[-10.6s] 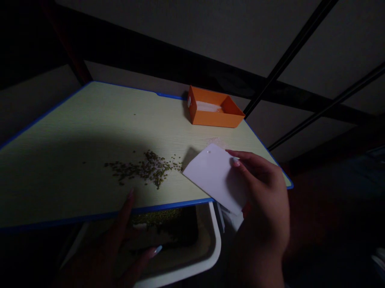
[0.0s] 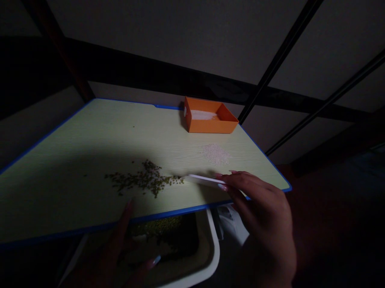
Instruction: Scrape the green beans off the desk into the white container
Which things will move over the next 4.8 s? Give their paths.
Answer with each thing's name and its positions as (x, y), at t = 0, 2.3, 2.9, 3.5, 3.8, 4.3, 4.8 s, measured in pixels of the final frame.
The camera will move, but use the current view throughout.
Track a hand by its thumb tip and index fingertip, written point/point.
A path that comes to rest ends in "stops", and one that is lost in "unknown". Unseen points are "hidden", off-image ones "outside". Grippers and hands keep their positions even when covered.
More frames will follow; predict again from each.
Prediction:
white plastic scraper: (209, 181) (205, 182) (202, 187) (203, 190) (204, 193) (203, 194) (201, 196)
right hand: (227, 188)/(214, 187) (228, 189)/(216, 187) (225, 194)/(214, 188) (226, 196)/(219, 191) (226, 199)/(219, 197) (225, 199)/(214, 196) (223, 200)/(211, 198)

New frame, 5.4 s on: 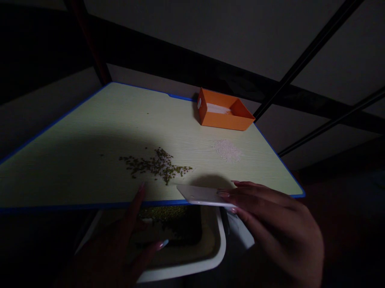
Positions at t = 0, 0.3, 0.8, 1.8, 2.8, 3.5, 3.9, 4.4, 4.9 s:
white plastic scraper: (206, 196) (204, 193) (212, 188) (217, 183) (217, 179) (209, 183) (216, 185) (217, 187) (211, 184)
left hand: (149, 230)/(136, 191) (149, 233)/(134, 192) (147, 230)/(136, 191) (150, 232)/(134, 192) (160, 236)/(152, 195) (150, 231)/(139, 190) (150, 232)/(136, 191) (150, 228)/(138, 189) (148, 229)/(138, 189)
right hand: (235, 206)/(221, 204) (232, 207)/(217, 203) (239, 204)/(225, 201) (238, 192)/(231, 191) (236, 191)/(229, 188) (230, 194)/(222, 194) (240, 196)/(231, 192) (239, 197)/(229, 192) (231, 193)/(222, 193)

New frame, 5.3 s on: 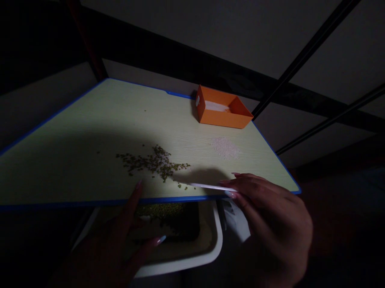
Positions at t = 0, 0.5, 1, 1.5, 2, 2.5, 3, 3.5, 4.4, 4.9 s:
white plastic scraper: (211, 187) (210, 192) (205, 195) (202, 200) (204, 200) (197, 199) (203, 198) (199, 192) (188, 198) (203, 186)
right hand: (232, 195)/(221, 189) (232, 199)/(222, 196) (228, 203)/(218, 200) (230, 207)/(219, 205) (236, 210)/(224, 208) (223, 207)/(209, 199) (235, 208)/(219, 203) (231, 210)/(215, 203) (221, 214)/(205, 211) (229, 204)/(216, 194)

